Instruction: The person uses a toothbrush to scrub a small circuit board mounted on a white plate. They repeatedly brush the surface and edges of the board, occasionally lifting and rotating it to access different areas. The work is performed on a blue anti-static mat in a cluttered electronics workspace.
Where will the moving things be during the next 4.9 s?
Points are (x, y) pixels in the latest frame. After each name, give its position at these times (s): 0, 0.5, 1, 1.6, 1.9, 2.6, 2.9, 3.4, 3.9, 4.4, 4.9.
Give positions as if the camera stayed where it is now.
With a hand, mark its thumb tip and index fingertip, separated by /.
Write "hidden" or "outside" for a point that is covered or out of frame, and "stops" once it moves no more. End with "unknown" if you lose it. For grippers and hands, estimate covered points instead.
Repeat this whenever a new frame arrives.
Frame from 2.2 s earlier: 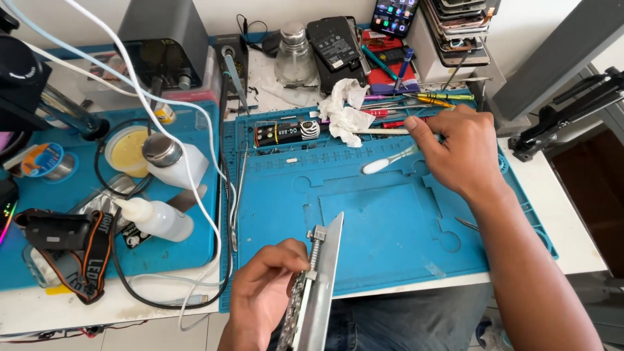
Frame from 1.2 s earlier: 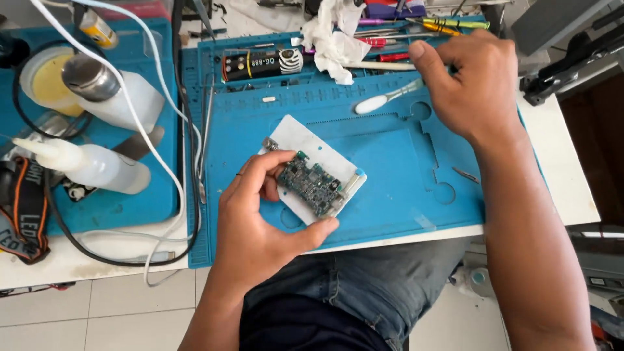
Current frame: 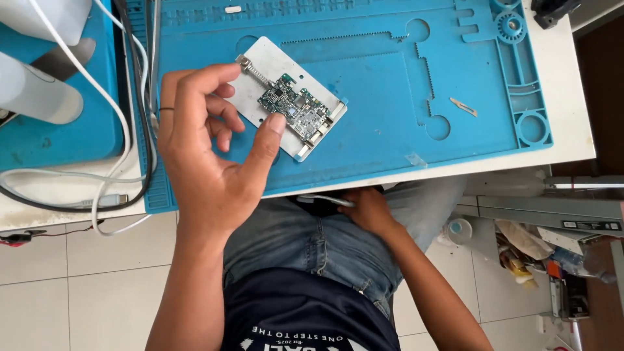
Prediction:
green and white toothbrush: (346, 204) (327, 205) (336, 196) (374, 254) (382, 242) (409, 207) (409, 199) (407, 197) (411, 198) (420, 205) (409, 204)
left hand: (277, 117)/(240, 77) (273, 117)/(247, 83) (268, 122)/(247, 88) (275, 129)/(258, 97) (281, 142)/(265, 113) (395, 288)/(404, 271) (387, 274)/(393, 259) (378, 263)/(386, 251) (363, 247)/(373, 232) (343, 225)/(356, 214) (282, 186)/(287, 188)
right hand: (340, 209)/(341, 200) (333, 210)/(330, 202) (328, 199)/(323, 185) (377, 300)/(375, 300) unknown

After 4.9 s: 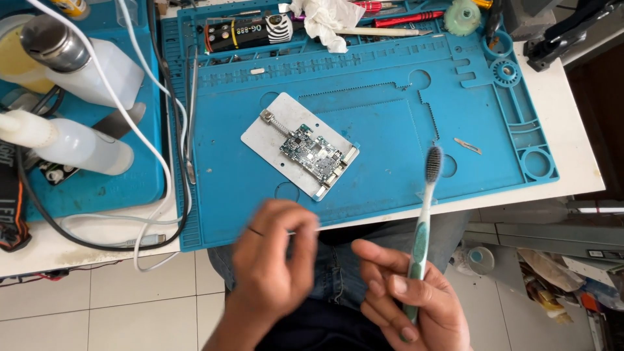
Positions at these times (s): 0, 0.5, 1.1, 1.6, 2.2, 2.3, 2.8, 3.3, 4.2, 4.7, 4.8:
white plate holder with circuit board: (299, 146) (299, 146) (316, 156) (347, 222) (357, 264) (360, 267) (365, 273) (368, 261) (403, 282) (374, 288) (373, 286)
green and white toothbrush: (421, 234) (442, 226) (439, 235) (496, 233) (489, 217) (487, 217) (490, 222) (465, 211) (375, 205) (353, 203) (354, 201)
left hand: (306, 221)/(310, 222) (256, 184)/(257, 169) (318, 171)/(343, 132) (374, 234)/(378, 168) (348, 284)/(388, 214) (347, 300)/(387, 222) (333, 238)/(391, 218) (326, 234)/(372, 192) (343, 326)/(343, 231) (363, 260)/(322, 263) (369, 233)/(340, 282)
right hand: (395, 283)/(361, 244) (414, 257)/(387, 231) (413, 258)/(388, 238) (396, 281)/(416, 192) (396, 246)/(413, 197) (399, 245)/(413, 198) (409, 245)/(420, 214) (444, 263)/(403, 191) (381, 243)/(349, 236) (340, 239)/(340, 257) (344, 226)/(334, 246)

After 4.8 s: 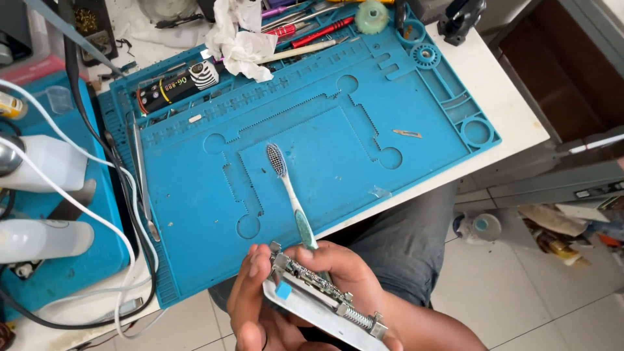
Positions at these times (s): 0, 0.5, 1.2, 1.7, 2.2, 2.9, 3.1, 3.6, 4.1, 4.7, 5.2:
white plate holder with circuit board: (325, 306) (333, 303) (337, 300) (318, 295) (229, 296) (141, 231) (103, 209) (54, 261) (87, 320) (101, 314) (118, 306)
green and white toothbrush: (302, 222) (305, 219) (305, 220) (301, 221) (342, 217) (418, 185) (431, 178) (200, 194) (189, 203) (188, 174) (183, 163)
left hand: (297, 260)/(241, 330) (305, 251)/(265, 323) (302, 252)/(278, 316) (298, 246)/(236, 298) (128, 287)/(135, 259) (159, 285)/(56, 193) (110, 273)/(19, 164) (46, 328)/outside outside outside/(17, 216) outside/(29, 220)
right hand: (298, 250)/(292, 272) (305, 245)/(280, 260) (300, 250)/(280, 268) (295, 250)/(285, 268) (331, 240)/(296, 242) (402, 215)/(371, 194) (412, 197)/(385, 176) (223, 217)/(222, 211) (215, 221)/(205, 201) (211, 202)/(201, 180) (197, 189)/(190, 165)

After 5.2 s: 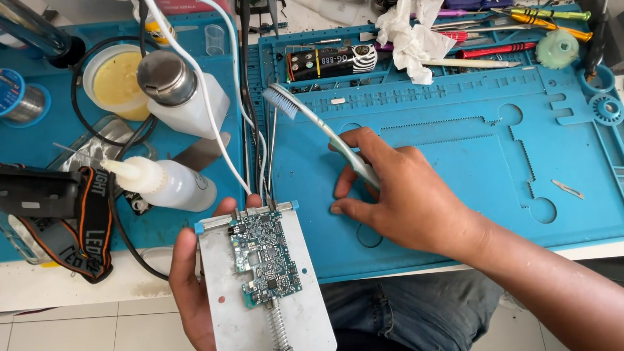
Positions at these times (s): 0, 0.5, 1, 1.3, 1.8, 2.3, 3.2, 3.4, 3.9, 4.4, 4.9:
white plate holder with circuit board: (265, 286) (267, 286) (270, 283) (268, 289) (269, 295) (269, 294) (272, 292) (272, 292) (273, 289) (283, 284) (338, 228)
green and white toothbrush: (341, 146) (340, 145) (345, 146) (320, 175) (325, 161) (384, 123) (364, 144) (362, 145) (370, 140) (539, 168) (492, 203)
left hand: (157, 200)/(197, 162) (162, 193)/(199, 154) (171, 198)/(204, 159) (167, 200)/(198, 158) (173, 203)/(199, 156) (175, 206)/(196, 158) (199, 204)/(208, 156) (201, 204)/(207, 154) (212, 204)/(212, 153) (227, 213)/(215, 155) (267, 229)/(351, 166)
right hand: (346, 179)/(347, 151) (348, 167)/(350, 138) (365, 158)/(367, 128) (364, 172)/(365, 140) (365, 162)/(366, 132) (393, 145)/(392, 111) (412, 136)/(408, 102) (416, 134)/(411, 101) (430, 127)/(423, 93) (505, 201)/(484, 159) (499, 221)/(486, 195)

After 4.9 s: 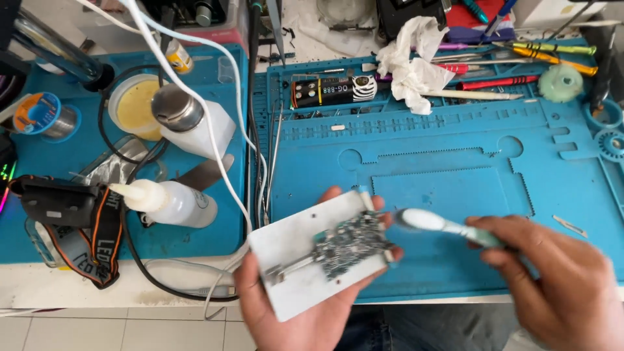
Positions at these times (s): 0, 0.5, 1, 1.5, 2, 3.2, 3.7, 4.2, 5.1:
white plate holder with circuit board: (320, 253) (417, 243) (405, 245) (416, 239) (421, 238) (411, 242) (418, 240) (413, 234) (368, 180)
green and white toothbrush: (480, 235) (542, 146) (518, 176) (463, 281) hidden (474, 271) (482, 260) (488, 244) (434, 146)
left hand: (252, 251)/(338, 193) (385, 238)/(387, 189) (403, 313)/(380, 245) (425, 265)/(410, 198) (427, 258)/(413, 197) (431, 263)/(404, 194) (429, 262)/(404, 190) (426, 254)/(400, 183) (394, 189)/(340, 107)
right hand: (486, 254)/(475, 227) (540, 168)/(531, 144) (526, 205)/(519, 164) (494, 322)/(487, 280) unknown

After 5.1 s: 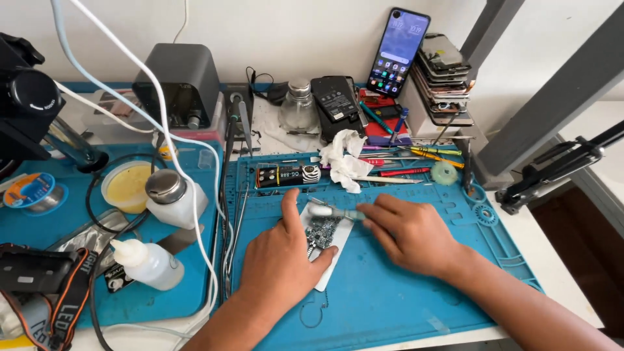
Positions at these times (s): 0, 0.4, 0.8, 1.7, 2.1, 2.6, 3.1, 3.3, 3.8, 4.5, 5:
white plate holder with circuit board: (317, 244) (318, 244) (319, 242) (330, 258) (332, 259) (332, 263) (335, 267) stops
green and white toothbrush: (363, 216) (365, 220) (381, 218) (379, 219) (365, 222) (368, 234) (368, 228) (372, 226) (375, 239) (374, 258) (372, 245)
left hand: (337, 251)/(294, 188) (341, 255)/(311, 203) (328, 260)/(339, 177) (343, 272)/(343, 189) (334, 276)/(342, 185) (333, 279)/(342, 188) (334, 283)/(348, 196) (332, 282)/(349, 198) (335, 286)/(353, 200) (328, 292)/(349, 199) (330, 290)/(350, 201)
right hand: (371, 219)/(361, 203) (375, 229)/(365, 212) (382, 222)/(369, 213) (383, 227)/(366, 213) (373, 224)/(356, 212) (375, 244)/(362, 237) (373, 243)/(360, 232) (376, 248)/(362, 238) (383, 249)/(370, 242) (380, 257)/(363, 248) (382, 260)/(365, 252)

